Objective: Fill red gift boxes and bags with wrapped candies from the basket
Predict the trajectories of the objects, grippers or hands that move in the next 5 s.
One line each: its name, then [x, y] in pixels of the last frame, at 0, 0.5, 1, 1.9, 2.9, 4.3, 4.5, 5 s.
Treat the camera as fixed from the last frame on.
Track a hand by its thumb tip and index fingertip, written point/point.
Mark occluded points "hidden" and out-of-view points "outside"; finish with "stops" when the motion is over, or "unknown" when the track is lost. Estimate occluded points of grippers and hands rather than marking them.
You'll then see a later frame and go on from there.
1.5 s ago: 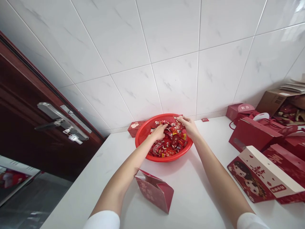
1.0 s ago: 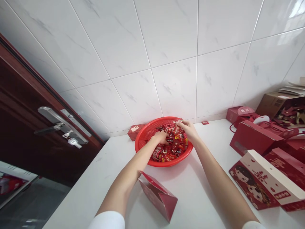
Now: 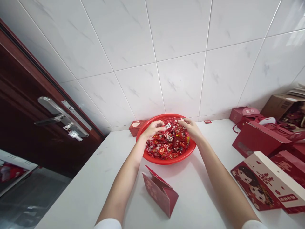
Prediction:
red floral gift bag with Chinese characters: [161, 191] [161, 191] [161, 191] [161, 191] [161, 191] [167, 179] stops
handful of red patterned wrapped candies: [180, 125] [180, 125] [180, 128] [179, 128] [172, 148] [168, 153] stops
red and white wrapped candy: [166, 127] [165, 129] [164, 131] [167, 129] [155, 152] hidden hidden hidden
right hand: [177, 120]/[178, 123] [177, 121]/[178, 123] [176, 124]/[178, 123] [174, 128]/[175, 125] [164, 148]/[167, 137] [163, 160]/[158, 157] [160, 157]/[158, 150] [161, 153]/[159, 151]

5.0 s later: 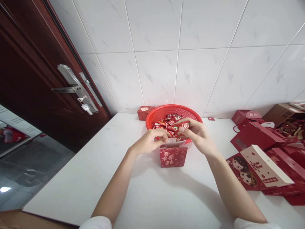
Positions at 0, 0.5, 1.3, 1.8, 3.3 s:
handful of red patterned wrapped candies: [183, 128] [174, 134] hidden hidden hidden
left hand: [168, 141]/[169, 144] [171, 146]/[173, 146] [170, 158]/[177, 140] [170, 146]/[176, 142] [172, 142]/[173, 138]
right hand: [179, 127]/[175, 127] [174, 133]/[170, 129] [175, 143]/[169, 142] [191, 128]/[188, 127] [182, 142]/[189, 145]

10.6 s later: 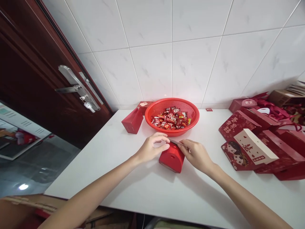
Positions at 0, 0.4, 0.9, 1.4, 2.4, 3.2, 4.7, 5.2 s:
red gift box with gold emblem and white interior: [172, 156] [173, 158] [174, 154] [173, 159] [169, 154] [173, 149] stops
left hand: [168, 146]/[169, 143] [170, 153]/[173, 150] [169, 164]/[174, 168] [174, 175]/[179, 147] [161, 167]/[158, 146] [164, 151]/[164, 134] [168, 125]/[170, 122] [175, 113]/[174, 112]
right hand: [180, 144]/[183, 152] [178, 138]/[187, 149] [178, 135]/[184, 145] [179, 141]/[179, 143] [180, 153]/[175, 143] [186, 146]/[186, 139] [175, 113]/[176, 113] [174, 116]/[174, 114]

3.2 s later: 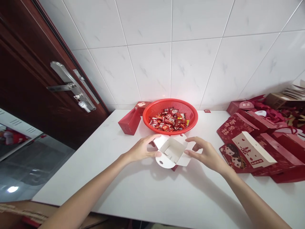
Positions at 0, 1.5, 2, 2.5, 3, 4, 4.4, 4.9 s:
handful of red candies with a lollipop stick: hidden [174, 114] [172, 117] [175, 116] [178, 112] [176, 112] [178, 112] [182, 113]
left hand: [162, 154]/[163, 136] [167, 126]/[169, 123] [174, 115]/[173, 114] [175, 110]/[172, 111] [170, 105]/[170, 109] [172, 105]/[174, 112] [174, 110]/[173, 117] [163, 127]/[169, 124]
right hand: [185, 149]/[185, 141] [174, 114]/[174, 115] [173, 117]/[173, 115] [174, 114]/[175, 116] [177, 109]/[177, 111] [178, 107]/[179, 109] [179, 105]/[180, 108] [182, 104]/[182, 108]

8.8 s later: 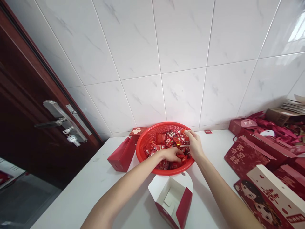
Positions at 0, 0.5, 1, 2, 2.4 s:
small red wrapped candy: [181, 155] [170, 139] stops
left hand: [181, 163]/[182, 161] [175, 144]/[177, 142] [174, 140]/[173, 131] [170, 130]/[169, 135] [173, 133]/[170, 136]

